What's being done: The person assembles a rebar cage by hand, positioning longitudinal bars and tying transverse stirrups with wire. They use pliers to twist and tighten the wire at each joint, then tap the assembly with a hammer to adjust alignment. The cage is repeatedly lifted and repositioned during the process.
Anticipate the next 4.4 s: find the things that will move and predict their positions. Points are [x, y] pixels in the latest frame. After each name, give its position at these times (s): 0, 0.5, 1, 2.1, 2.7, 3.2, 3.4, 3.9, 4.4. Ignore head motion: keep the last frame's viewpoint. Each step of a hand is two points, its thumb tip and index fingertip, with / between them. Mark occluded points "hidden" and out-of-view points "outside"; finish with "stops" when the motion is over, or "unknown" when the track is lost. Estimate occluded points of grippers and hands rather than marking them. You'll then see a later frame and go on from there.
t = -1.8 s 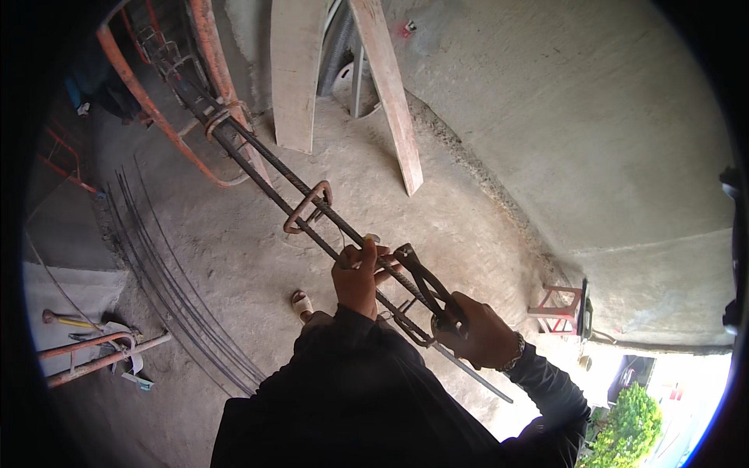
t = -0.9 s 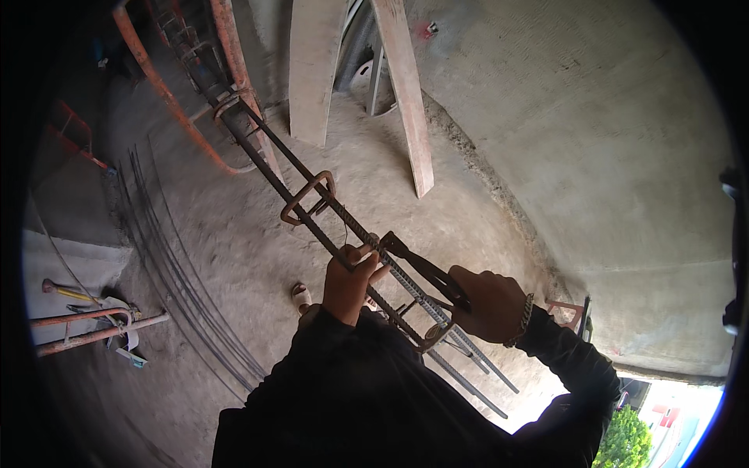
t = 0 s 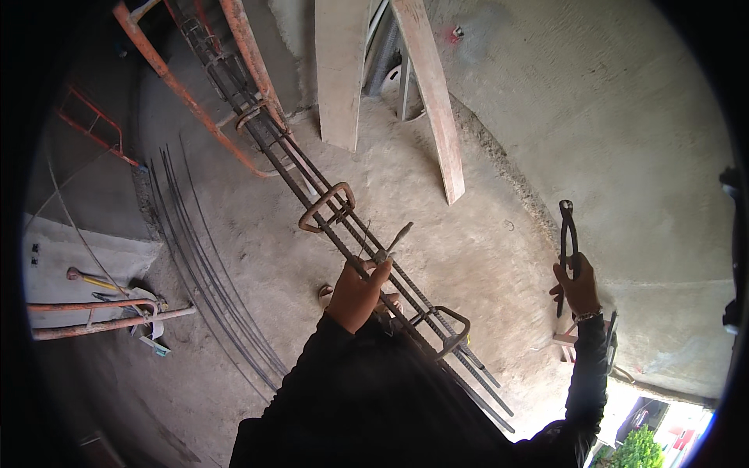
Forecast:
steel rebar cage with stirrups: [328, 209] [330, 214] [328, 214] [361, 253] [370, 254] [370, 258] [369, 256] [358, 238] [354, 230]
dark steel pincer pliers: [569, 248] [554, 292] [526, 348] [442, 417] [461, 440] [417, 403] [443, 437] [488, 446] [491, 429]
left hand: [388, 262]/[376, 265] [358, 272]/[343, 292] [300, 301]/[302, 313] [371, 275]/[358, 258] [367, 274]/[353, 257] [368, 264]/[355, 250] [366, 263]/[349, 247] [354, 246]/[332, 234] [355, 248]/[335, 235]
right hand: [554, 267]/[564, 265] [546, 308]/[550, 310] [512, 373]/[518, 356] [421, 423]/[430, 409] [444, 431]/[452, 425] [382, 408]/[402, 401] [421, 435]/[431, 429] [470, 446]/[483, 441] [465, 439]/[482, 431]

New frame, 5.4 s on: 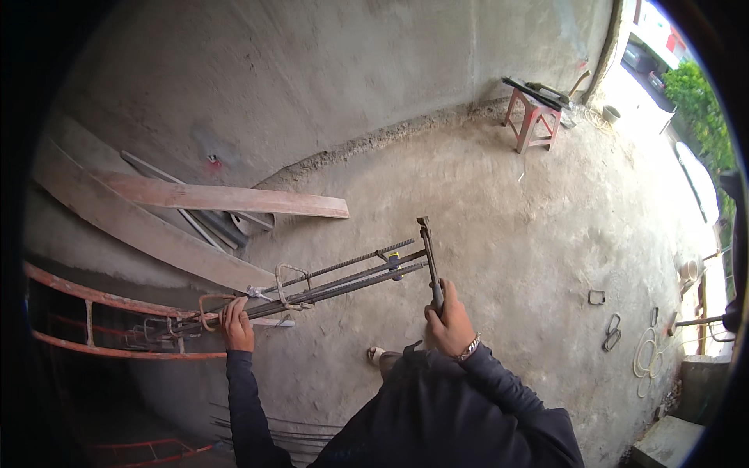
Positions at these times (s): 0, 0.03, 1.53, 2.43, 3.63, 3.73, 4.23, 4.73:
steel rebar cage with stirrups: [252, 307] [254, 306] [267, 295] [259, 302] stops
dark steel pincer pliers: [432, 267] [432, 265] [452, 248] [484, 242] [428, 263] [459, 253] [456, 243] [498, 248]
left hand: [242, 311]/[243, 303] [246, 309]/[248, 301] [256, 290]/[258, 298] stops
right hand: [430, 310]/[438, 282] [430, 309]/[438, 282] [446, 286]/[450, 271] [454, 287]/[458, 274] [438, 307]/[441, 289] [450, 300]/[452, 284] [437, 296]/[443, 283] [468, 287]/[477, 275]

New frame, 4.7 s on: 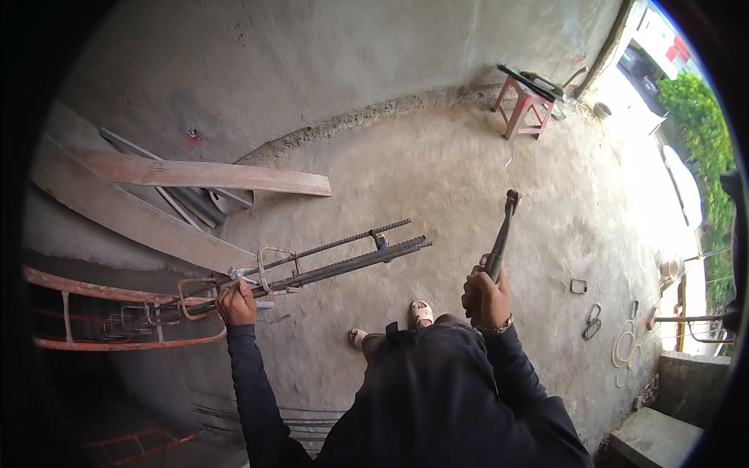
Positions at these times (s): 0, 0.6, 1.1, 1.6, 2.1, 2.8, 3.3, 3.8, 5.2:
steel rebar cage with stirrups: [243, 287] [241, 285] [236, 288] [242, 285] [242, 284] [247, 283] [242, 286] [241, 286] [195, 304]
dark steel pincer pliers: [501, 239] [454, 240] [451, 183] [446, 190] [446, 201] [519, 257] [496, 232] [488, 229] [332, 261]
left hand: [242, 281]/[242, 286] [234, 272]/[236, 276] [240, 274]/[242, 281] [238, 273]/[240, 277] [239, 273]/[240, 278] [237, 275]/[239, 283] [241, 276]/[243, 284] [240, 276]/[241, 281] [201, 329]/[208, 325]
right hand: [470, 277]/[478, 264] [435, 241]/[439, 240] [422, 201]/[434, 188] [428, 213]/[441, 205] [431, 221]/[442, 216] [495, 273]/[502, 258] [459, 263]/[470, 252] [450, 271]/[457, 261] [362, 264]/[356, 252]

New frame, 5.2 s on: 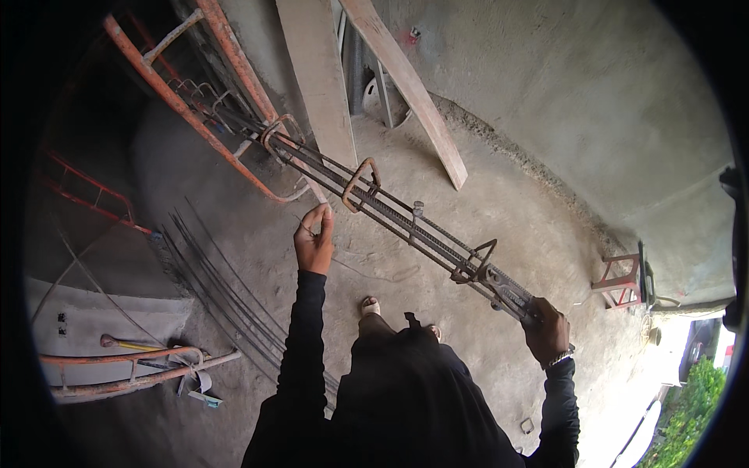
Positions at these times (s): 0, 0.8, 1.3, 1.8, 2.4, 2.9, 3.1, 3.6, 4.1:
dark steel pincer pliers: [506, 291] [513, 291] [505, 288] [518, 296] [518, 286] [566, 368] [448, 345] [374, 302] [399, 314]
thin tie wire: [345, 264] [345, 245] [349, 237] [342, 237] [336, 238] [323, 293] [326, 283] [331, 266] [300, 202]
left hand: [327, 209]/[330, 209] [327, 183]/[335, 181] [330, 185]/[338, 183] [329, 187]/[334, 189] [331, 182]/[334, 189] [298, 246]/[306, 256] [316, 284]/[324, 290] [314, 244]/[315, 246] [299, 204]/[300, 213]
right hand: [525, 317]/[530, 306] [521, 314]/[531, 306] [512, 313]/[521, 306] [513, 317]/[531, 308] [509, 315]/[533, 307] [528, 343]/[543, 335] [417, 345]/[419, 338] [361, 316]/[374, 304] [381, 300]/[388, 295]

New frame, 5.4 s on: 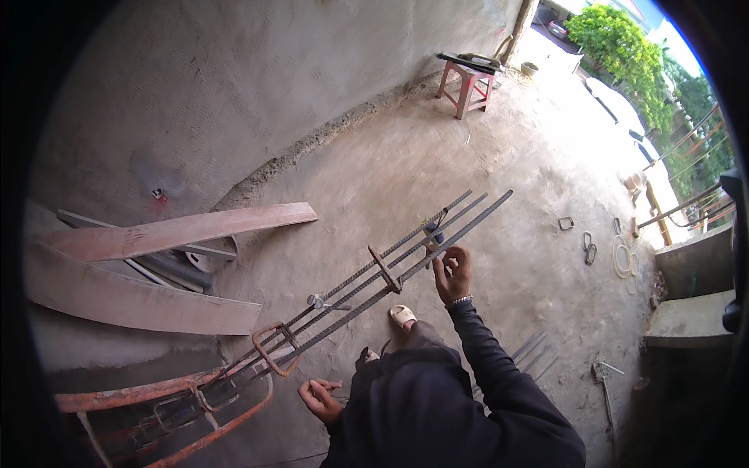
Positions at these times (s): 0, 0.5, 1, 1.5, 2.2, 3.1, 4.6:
steel rebar cage with stirrups: [281, 344] [281, 344] [281, 344] [279, 344] [276, 348] [270, 356] [279, 354]
thin tie wire: [307, 379] [299, 404] [308, 382] [383, 367] [334, 380] [328, 378] [273, 364]
left hand: [311, 381]/[311, 380] [313, 419]/[313, 422] [280, 405]/[261, 388] [286, 353]/[277, 366] [285, 359]/[281, 371] [299, 373]/[285, 376] [252, 355]/[271, 358]
right hand: [436, 259]/[448, 249] [373, 367]/[368, 352] [347, 396]/[342, 388] [398, 395]/[391, 390] [357, 395]/[355, 396] [336, 384]/[342, 386] [299, 384]/[297, 378]

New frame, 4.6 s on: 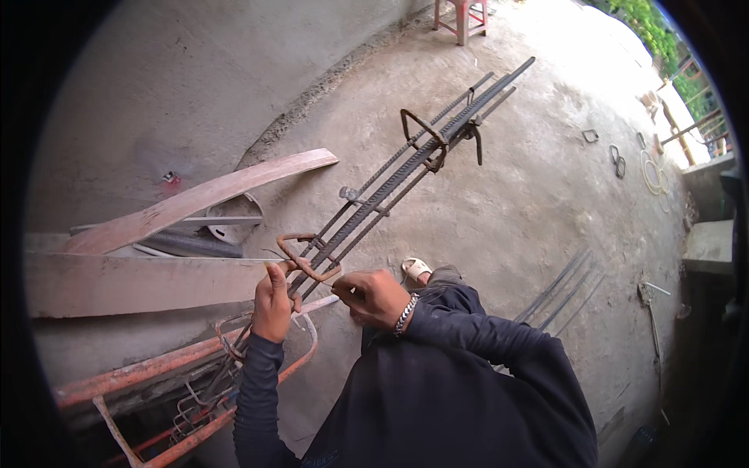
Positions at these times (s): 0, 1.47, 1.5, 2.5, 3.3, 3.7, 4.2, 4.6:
steel rebar cage with stirrups: [311, 259] [300, 270] [298, 267] [300, 265] [301, 262] [303, 261] [305, 255] [297, 263]
thin tie wire: [307, 274] [309, 285] [307, 283] [339, 288] [335, 285] [349, 286] [342, 299] [338, 315]
left hand: [279, 261]/[303, 270] [335, 269]/[322, 267] [335, 267]/[321, 265] [328, 273]/[323, 271] [314, 245]/[322, 265] [320, 246]/[320, 265] [326, 249]/[325, 264] [312, 264]/[318, 275]
right hand: [340, 295]/[337, 289] [299, 269]/[289, 256] [296, 266]/[287, 256] [346, 252]/[336, 254] [358, 269]/[347, 272] [370, 258]/[358, 257] [354, 261]/[342, 258] [354, 252]/[345, 262]

